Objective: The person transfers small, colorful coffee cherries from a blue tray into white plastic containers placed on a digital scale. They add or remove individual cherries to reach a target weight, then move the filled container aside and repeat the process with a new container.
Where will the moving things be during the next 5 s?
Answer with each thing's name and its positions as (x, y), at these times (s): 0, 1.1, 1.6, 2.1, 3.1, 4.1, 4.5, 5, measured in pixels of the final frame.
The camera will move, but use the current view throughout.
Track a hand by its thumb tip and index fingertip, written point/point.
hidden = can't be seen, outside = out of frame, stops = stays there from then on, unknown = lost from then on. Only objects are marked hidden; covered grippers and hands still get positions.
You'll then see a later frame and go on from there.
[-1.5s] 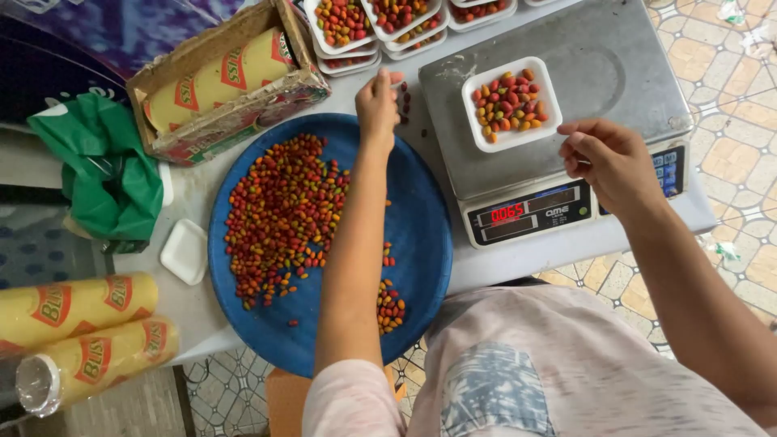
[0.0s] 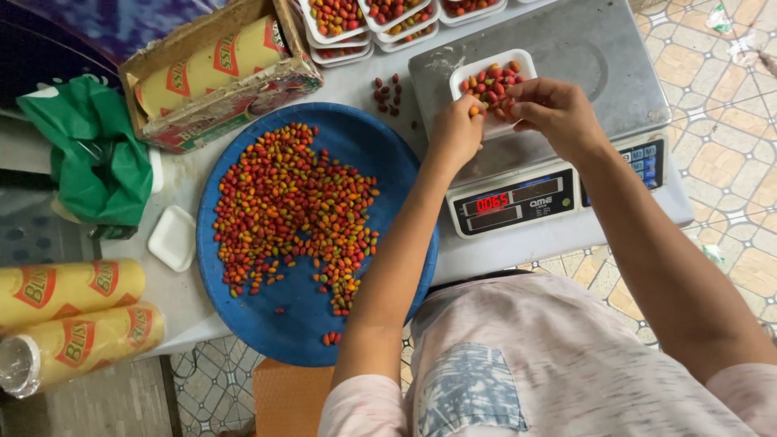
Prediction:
left hand: (478, 114)/(485, 115) (389, 94)/(394, 89) (497, 118)/(491, 119) (509, 57)/(514, 61) (507, 66)/(498, 73) (492, 67)/(498, 67) (501, 80)/(500, 82) (493, 76)/(492, 80)
right hand: (511, 107)/(507, 98) (539, 79)/(538, 71) (554, 77)/(553, 73) (562, 78)/(563, 73) (538, 87)/(522, 70) (546, 83)/(524, 70) (545, 87)/(524, 77) (550, 79)/(530, 70)

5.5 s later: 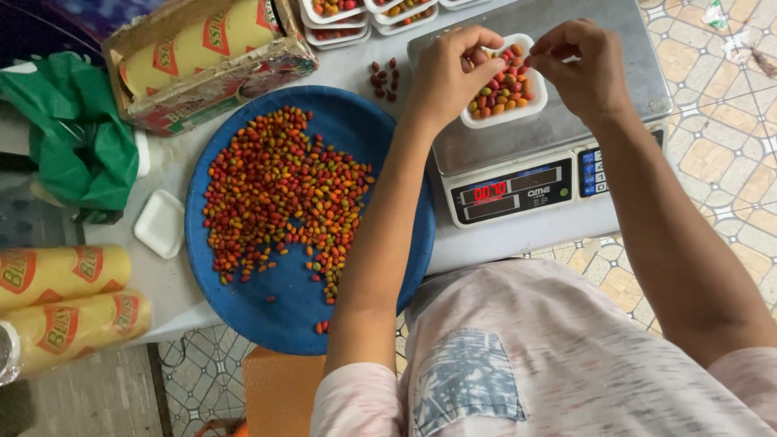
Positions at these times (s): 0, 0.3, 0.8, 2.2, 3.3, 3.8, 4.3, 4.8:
left hand: (502, 60)/(501, 47) (489, 80)/(491, 65) (483, 83)/(483, 73) (398, 93)/(396, 82) (306, 239)/(291, 222) (328, 288)/(310, 254) (354, 304)/(343, 282) (348, 301)/(337, 279)
right hand: (529, 60)/(536, 55) (543, 58)/(534, 58) (513, 100)/(514, 85) (536, 77)/(530, 61) (379, 186)/(373, 179) (399, 233)/(392, 207) (400, 248)/(392, 218) (395, 252)/(387, 225)

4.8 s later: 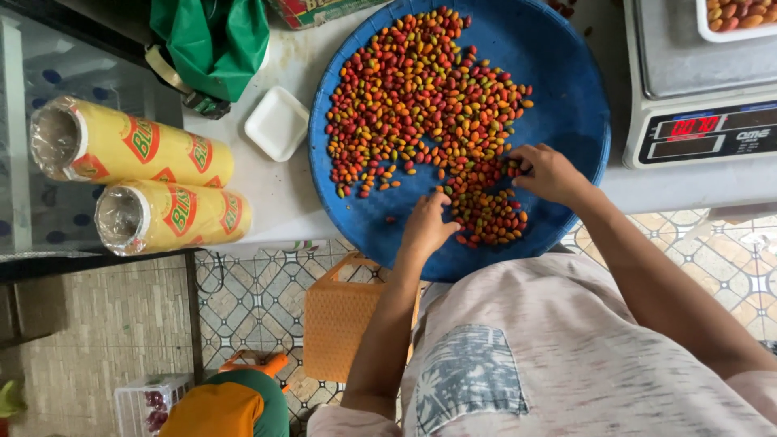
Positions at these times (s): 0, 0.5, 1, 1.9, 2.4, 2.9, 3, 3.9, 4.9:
handful of coffee cherries: hidden (476, 217) (482, 220) (474, 194) (490, 181) (512, 155) (514, 151) (633, 118) (647, 78)
handful of coffee cherries: hidden (505, 215) (499, 215) (512, 182) (534, 164) (570, 137) (581, 133) (655, 109) outside
left hand: (458, 229)/(447, 205) (454, 236)/(435, 205) (488, 241)/(473, 209) (480, 175)/(485, 171) (487, 157)/(497, 154) (508, 138)/(523, 126) (511, 137)/(520, 124) (657, 110)/(657, 89) (661, 57)/(660, 63)
right hand: (514, 186)/(510, 156) (533, 189)/(530, 173) (496, 231)/(498, 203) (514, 163)/(497, 169) (537, 151)/(519, 147) (575, 120)/(552, 119) (590, 112)/(560, 112) (680, 69)/(633, 95) outside

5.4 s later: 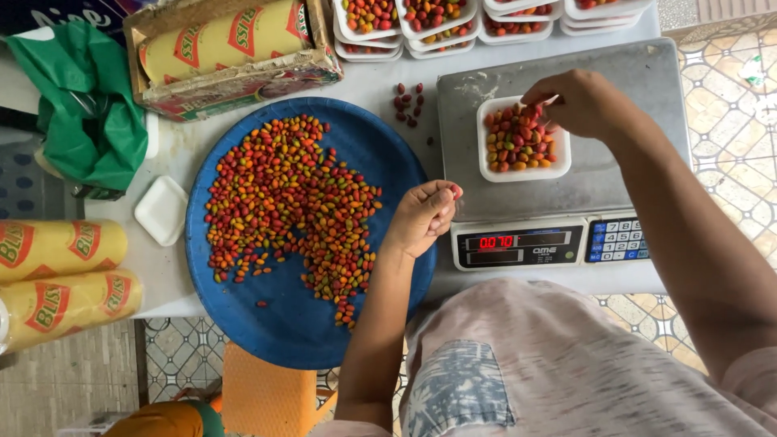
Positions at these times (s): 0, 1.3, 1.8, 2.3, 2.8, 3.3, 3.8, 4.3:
handful of coffee cherries: (439, 209) (443, 208) (430, 202) (441, 201) (471, 197) (449, 198) (460, 196) (484, 188)
left hand: (449, 194)/(457, 195) (454, 195)/(462, 196) (436, 185)/(448, 188) (466, 190)/(468, 186) (493, 179)/(495, 187) (452, 172)/(466, 162) (459, 160)/(477, 171) (491, 164)/(505, 169)
right hand: (557, 108)/(524, 104) (556, 117)/(553, 116) (579, 109)/(575, 109) (516, 181)/(507, 176) (527, 171)/(517, 173) (559, 157)/(547, 159) (589, 163)/(574, 163) (519, 177)/(513, 174)

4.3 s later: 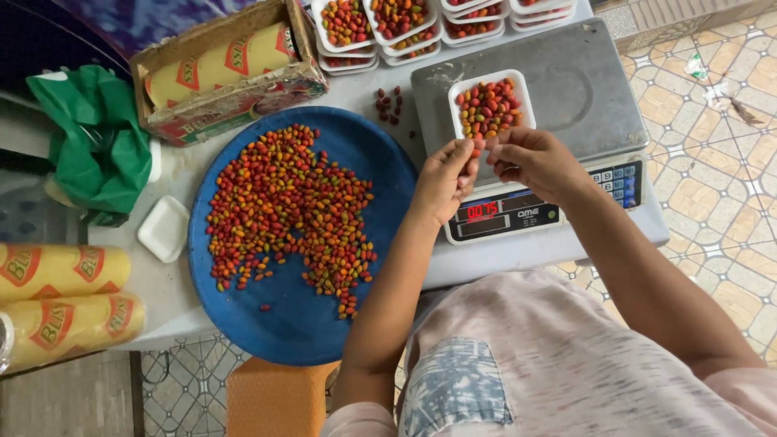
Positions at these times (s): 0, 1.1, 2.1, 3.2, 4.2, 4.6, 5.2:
round blue tray of cherries: (308, 235) (308, 235) (308, 235) (308, 235) (292, 250) (295, 250) (289, 252)
handful of coffee cherries: (466, 163) (430, 149) (427, 143) (336, 254) (335, 255) (329, 261) (331, 253)
left hand: (469, 139)/(482, 143) (431, 129)/(436, 124) (426, 119)/(439, 120) (328, 234)/(344, 237) (334, 235)/(346, 236) (327, 241)/(340, 243) (331, 236)/(340, 238)
right hand: (496, 149)/(490, 148) (530, 110)/(528, 112) (543, 208)/(528, 212) (399, 139)/(400, 137) (422, 186)/(425, 192) (429, 178)/(433, 180) (425, 163)/(422, 159)

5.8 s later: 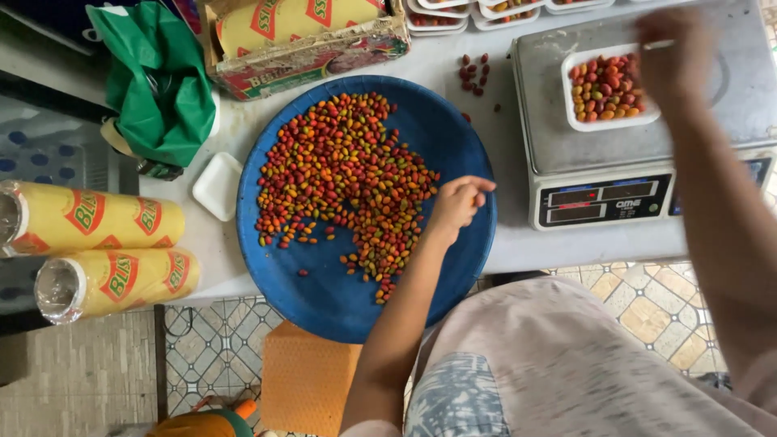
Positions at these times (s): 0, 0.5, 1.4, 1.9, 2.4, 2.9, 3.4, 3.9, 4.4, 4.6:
digital scale: (643, 119) (654, 106) (652, 116) (617, 122) (649, 109) stops
handful of coffee cherries: hidden hidden hidden hidden (613, 117) (624, 95) (634, 66) (594, 77) hidden hidden
left hand: (474, 192)/(494, 187) (537, 168)/(540, 174) (500, 129)/(497, 122) (535, 83)/(524, 89) (634, 130)/(620, 117) (638, 103)/(639, 87) (594, 62)/(601, 59) (542, 88)/(547, 83) (579, 84)/(582, 76) (574, 87)/(576, 85)

